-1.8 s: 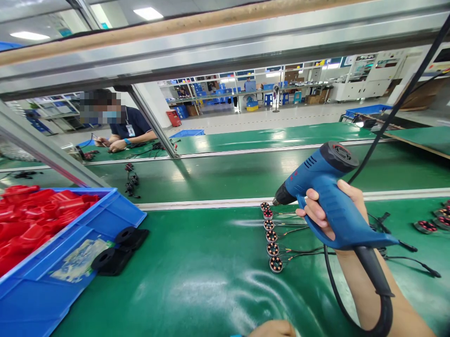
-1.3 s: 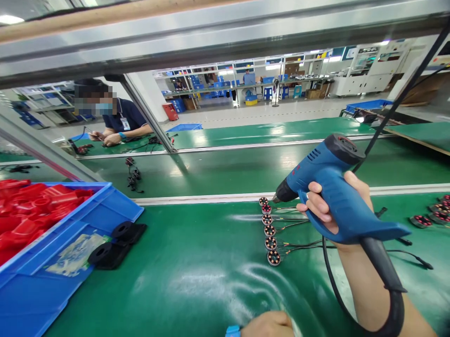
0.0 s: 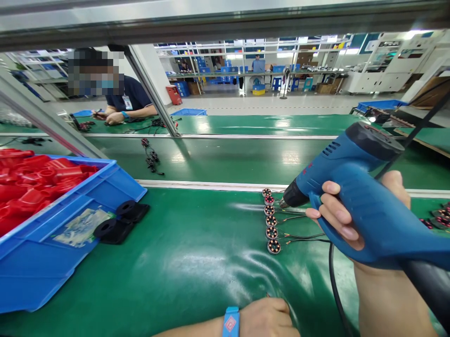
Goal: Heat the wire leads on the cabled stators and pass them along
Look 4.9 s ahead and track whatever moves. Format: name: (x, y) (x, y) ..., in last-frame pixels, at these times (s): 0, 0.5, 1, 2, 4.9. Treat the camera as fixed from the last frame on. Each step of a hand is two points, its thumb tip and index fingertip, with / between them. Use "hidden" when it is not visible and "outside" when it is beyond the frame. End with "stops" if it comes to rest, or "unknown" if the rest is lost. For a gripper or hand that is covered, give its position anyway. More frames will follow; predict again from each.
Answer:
blue heat gun: (355, 183) (354, 184) (355, 187) (350, 189) outside
right hand: (390, 167)/(334, 193) (390, 169)/(333, 194) (389, 175)/(334, 194) (375, 194)/(321, 213) unknown

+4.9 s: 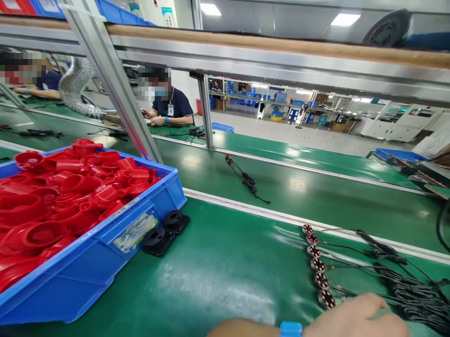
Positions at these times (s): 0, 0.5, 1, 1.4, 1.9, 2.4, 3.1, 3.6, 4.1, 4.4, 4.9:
copper stator with black cable: (318, 265) (318, 265) (318, 265) (318, 265) (318, 265) (318, 265) (318, 265) (318, 265) (329, 274) (328, 285) (343, 297)
pink stator with black cable: (229, 158) (228, 158) (245, 167) (276, 186) (279, 194) (247, 229) (239, 229) stops
pink stator with black cable: (230, 162) (230, 161) (245, 170) (278, 190) (279, 198) (249, 236) (243, 238) stops

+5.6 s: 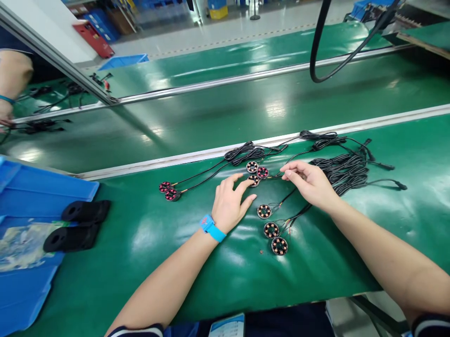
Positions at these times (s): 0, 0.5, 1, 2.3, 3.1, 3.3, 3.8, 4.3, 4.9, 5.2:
copper stator with black cable: (254, 180) (256, 195) (261, 200) (261, 206) stops
pink stator with black cable: (262, 172) (262, 172) (262, 172) (258, 188) (255, 194) stops
copper stator with black cable: (252, 167) (252, 167) (252, 167) (252, 167) (253, 169) (251, 171) (248, 179) stops
left hand: (253, 195)/(252, 182) (259, 200)/(255, 190) (265, 205)/(262, 194) (258, 196)/(257, 191) (249, 178)/(252, 171) (254, 179)/(252, 174) (250, 185)/(250, 174) (252, 187)/(251, 175) (251, 187)/(250, 175) (250, 183)/(246, 178)
right hand: (286, 173)/(282, 172) (268, 187)/(264, 192) (267, 191)/(270, 195) (263, 180)/(262, 185) (267, 172)/(258, 159) (261, 177)/(252, 164) (262, 178)/(261, 175) (259, 170)/(259, 172) (285, 159)/(288, 163) (301, 141)/(304, 128)

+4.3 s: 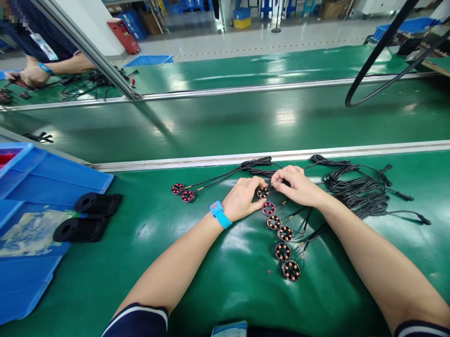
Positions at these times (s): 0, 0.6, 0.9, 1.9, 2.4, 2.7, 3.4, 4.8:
copper stator with black cable: (291, 271) (291, 271) (291, 271) (291, 271) (291, 271) (291, 271) (292, 271) (405, 189)
copper stator with black cable: (283, 251) (283, 251) (283, 251) (283, 251) (283, 251) (283, 251) (283, 251) (415, 181)
copper stator with black cable: (285, 233) (285, 233) (285, 233) (285, 233) (285, 233) (285, 233) (282, 234) (424, 175)
copper stator with black cable: (274, 222) (274, 222) (274, 222) (274, 222) (274, 222) (274, 222) (275, 217) (408, 172)
pink stator with black cable: (269, 208) (269, 208) (269, 208) (269, 208) (269, 208) (269, 207) (270, 205) (434, 169)
copper stator with black cable: (262, 192) (261, 193) (260, 193) (259, 191) (259, 191) (259, 191) (258, 190) (429, 161)
left hand: (264, 199)/(265, 188) (263, 200)/(264, 188) (263, 196)/(260, 190) (282, 173)/(283, 169) (280, 153)/(278, 138) (282, 207)/(281, 201) (295, 277)/(283, 243) (327, 248)/(354, 227)
right hand: (274, 183)/(273, 185) (301, 175)/(303, 180) (318, 159)/(322, 146) (326, 163)/(322, 163) (326, 163)/(321, 162) (326, 166)/(322, 166) (334, 172)/(334, 175) outside

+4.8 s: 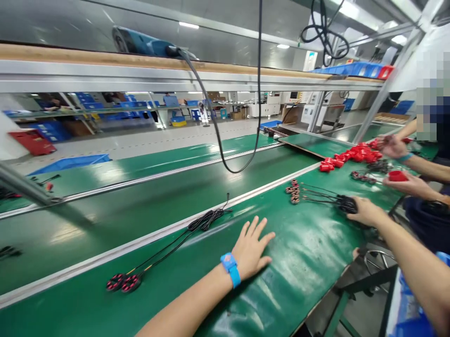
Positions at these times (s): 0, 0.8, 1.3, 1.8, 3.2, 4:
copper stator with black cable: (295, 199) (301, 194) (305, 190) stops
pink stator with black cable: (116, 282) (123, 281) (191, 254) (210, 247) (214, 239) (214, 239)
pink stator with black cable: (131, 283) (135, 282) (198, 265) (216, 257) (215, 257) (216, 263)
left hand: (269, 262)/(274, 234) (134, 291)/(134, 285) (201, 277)/(200, 264) (215, 270)/(215, 258) (218, 264)/(215, 247) (222, 273)/(216, 247)
right hand: (347, 214)/(350, 201) (214, 226)/(207, 216) (269, 232)/(269, 225) (280, 226)/(282, 219) (225, 248)/(225, 257) (228, 247)/(223, 243)

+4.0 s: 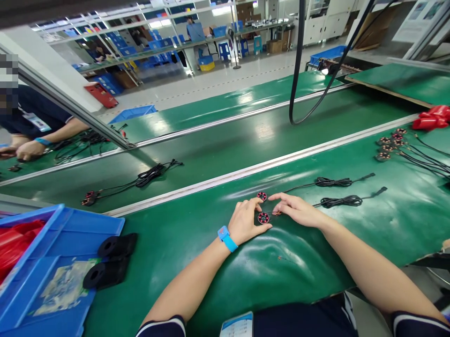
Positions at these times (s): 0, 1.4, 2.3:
left hand: (269, 225)/(263, 203) (265, 209)/(265, 195) (262, 223)/(260, 220)
right hand: (277, 206)/(269, 201) (272, 198)/(268, 198) (282, 213)/(282, 213)

